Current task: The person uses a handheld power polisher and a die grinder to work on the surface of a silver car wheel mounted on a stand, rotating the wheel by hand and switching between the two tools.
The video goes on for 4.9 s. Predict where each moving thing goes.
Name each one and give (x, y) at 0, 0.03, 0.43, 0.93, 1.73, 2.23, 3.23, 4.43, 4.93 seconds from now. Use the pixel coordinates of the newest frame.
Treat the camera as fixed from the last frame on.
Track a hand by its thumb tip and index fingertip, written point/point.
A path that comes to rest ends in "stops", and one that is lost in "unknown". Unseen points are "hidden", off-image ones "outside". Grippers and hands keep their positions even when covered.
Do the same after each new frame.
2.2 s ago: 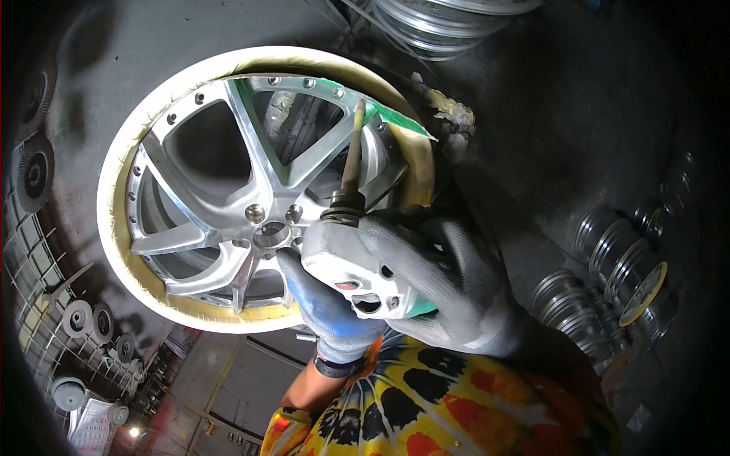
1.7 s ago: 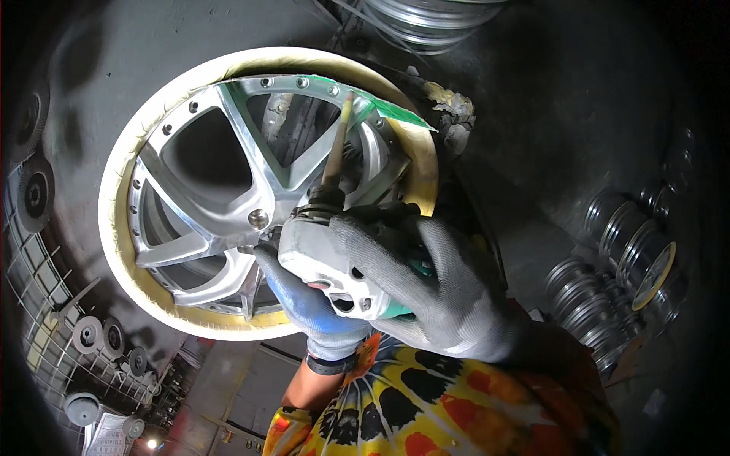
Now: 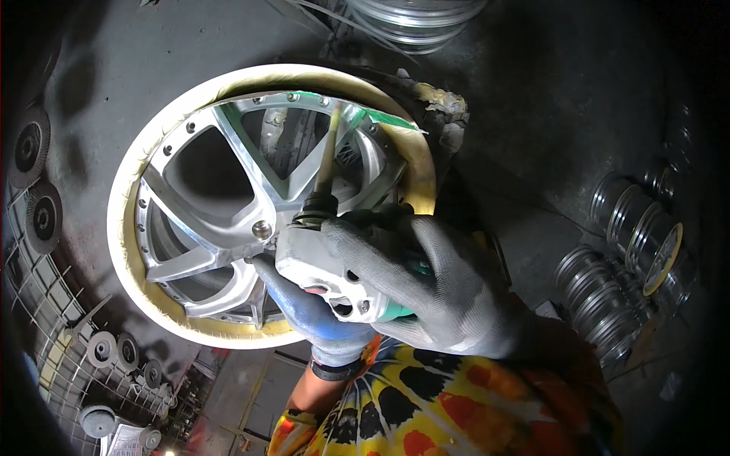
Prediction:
green DCA grinder with long shaft: (333, 274) (331, 273) (336, 270) (316, 274) (338, 272) (310, 277) (286, 288) (345, 269) (310, 276)
left hand: (249, 265)/(305, 204) (247, 267)/(303, 204) (261, 262)/(293, 201) (271, 275)/(256, 221) (254, 258)/(306, 209) (237, 275)/(262, 214) (238, 293)/(220, 260) (271, 259)/(317, 209) (242, 279)/(269, 210)
right hand: (389, 313)/(348, 244) (388, 314)/(345, 243) (392, 314)/(351, 241) (381, 312)/(331, 245) (394, 315)/(353, 244) (375, 314)/(324, 251) (354, 305)/(285, 253) (401, 304)/(356, 241) (372, 300)/(314, 250)

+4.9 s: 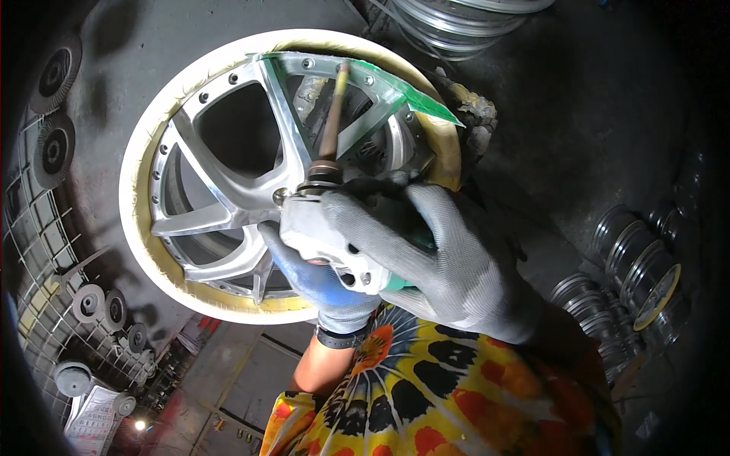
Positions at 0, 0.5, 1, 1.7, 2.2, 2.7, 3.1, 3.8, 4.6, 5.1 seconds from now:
silver car wheel with taped rim: (289, 179) (289, 179) (289, 179) (289, 179) (289, 179) (289, 179) (300, 174) (305, 147) (309, 174) (320, 173)
green DCA grinder with long shaft: (334, 245) (357, 240) (318, 240) (374, 231) (348, 232) (478, 245) (626, 327) (672, 284) (620, 212) (571, 297)
left hand: (260, 240)/(301, 174) (295, 216)/(340, 175) (240, 233)/(281, 181) (306, 206)/(353, 170) (262, 212)/(321, 163) (352, 305)/(392, 251) (188, 272)/(173, 269) (325, 273)/(322, 271) (264, 298)/(266, 288) (372, 287)/(368, 272)
right hand: (391, 281)/(349, 216) (416, 280)/(385, 208) (381, 272)/(330, 209) (414, 276)/(391, 197) (396, 267)/(362, 197) (543, 218)/(504, 215) (646, 351)/(647, 269) unknown

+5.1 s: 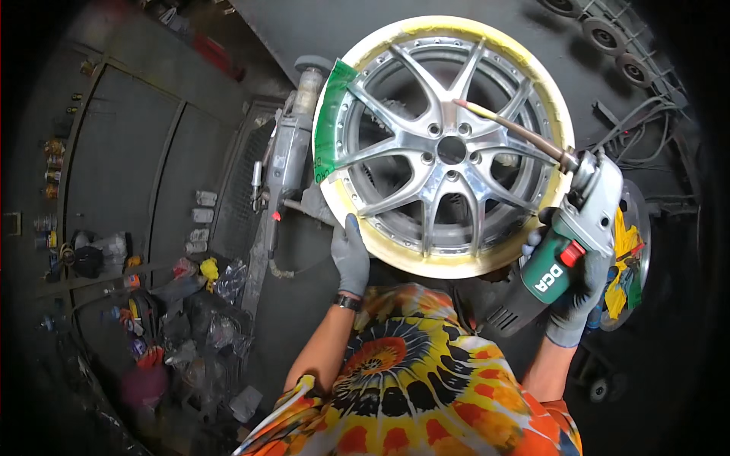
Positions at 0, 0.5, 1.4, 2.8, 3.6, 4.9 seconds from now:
silver car wheel with taped rim: (445, 148) (428, 130) (376, 161) stops
green DCA grinder with long shaft: (561, 251) (464, 194) (447, 148) (466, 165) (460, 169) (467, 161)
left hand: (350, 214)/(352, 212) (320, 154)/(313, 136) (420, 175)/(408, 150) (439, 131)/(427, 102) (420, 118)/(426, 105) (430, 107)/(444, 100)
right hand: (597, 251)/(563, 207) (463, 190)/(482, 143) (458, 125)/(456, 123) (483, 127)/(470, 140) (480, 130)/(463, 142) (487, 124)/(469, 131)

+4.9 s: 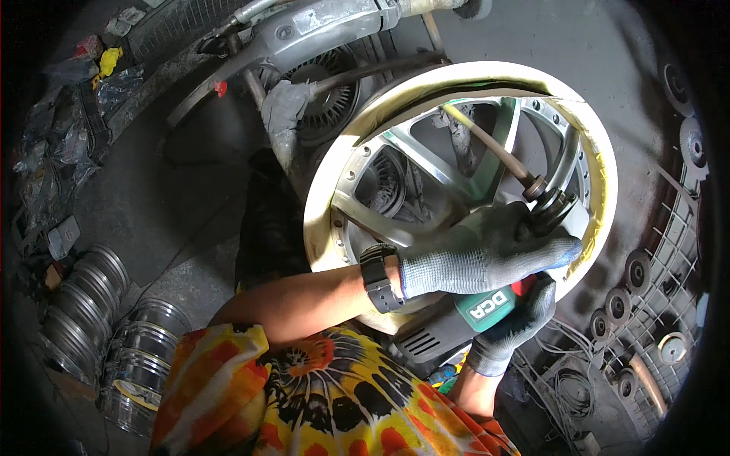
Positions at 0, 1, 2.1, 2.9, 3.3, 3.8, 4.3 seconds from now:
green DCA grinder with long shaft: (511, 287) (502, 289) (504, 291) (497, 292) (497, 293) stops
left hand: (557, 255)/(552, 237) (542, 254)/(539, 230) (549, 251)/(543, 232) (543, 254)/(541, 234) (541, 255)/(544, 237) (534, 263)/(544, 241) (549, 263)/(544, 244)
right hand: (546, 285)/(529, 262) (533, 285)/(515, 257) (538, 284)/(516, 256) (532, 283)/(516, 254) (536, 287)/(516, 256) stops

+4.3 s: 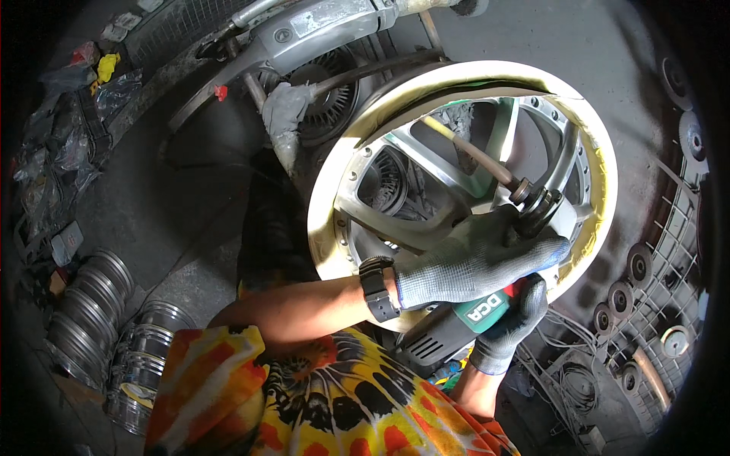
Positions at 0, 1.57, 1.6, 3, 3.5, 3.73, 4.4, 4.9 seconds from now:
left hand: (547, 256)/(543, 238) (544, 259)/(543, 241) (545, 259)/(544, 242) (543, 264)/(547, 252) (544, 260)/(550, 253) (536, 268)/(541, 243) (530, 273)/(542, 265) (528, 272)/(545, 261)

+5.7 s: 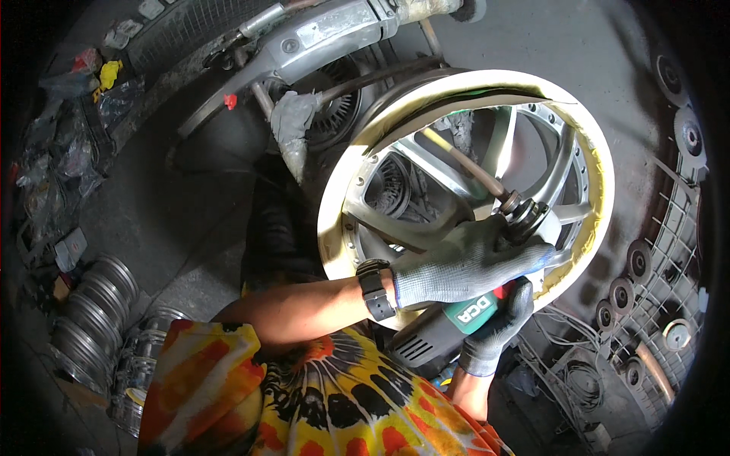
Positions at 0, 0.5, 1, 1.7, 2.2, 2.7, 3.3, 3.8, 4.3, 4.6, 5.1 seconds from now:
left hand: (528, 265)/(538, 250) (514, 271)/(534, 252) (513, 273)/(532, 259) (519, 273)/(532, 252) (526, 269)/(533, 257) (527, 265)/(531, 253) (528, 259)/(531, 245) (524, 277)/(545, 264) (534, 266)/(529, 247) (531, 243)/(527, 226) (539, 246)/(535, 221)
right hand: (522, 287)/(517, 256) (524, 289)/(512, 257) (518, 291)/(512, 259) (517, 293)/(508, 261) (520, 293)/(512, 261) (520, 288)/(513, 258) (519, 286)/(512, 253) (522, 295)/(514, 262) (510, 294)/(521, 253) (504, 277)/(522, 233) (508, 278)/(523, 232)

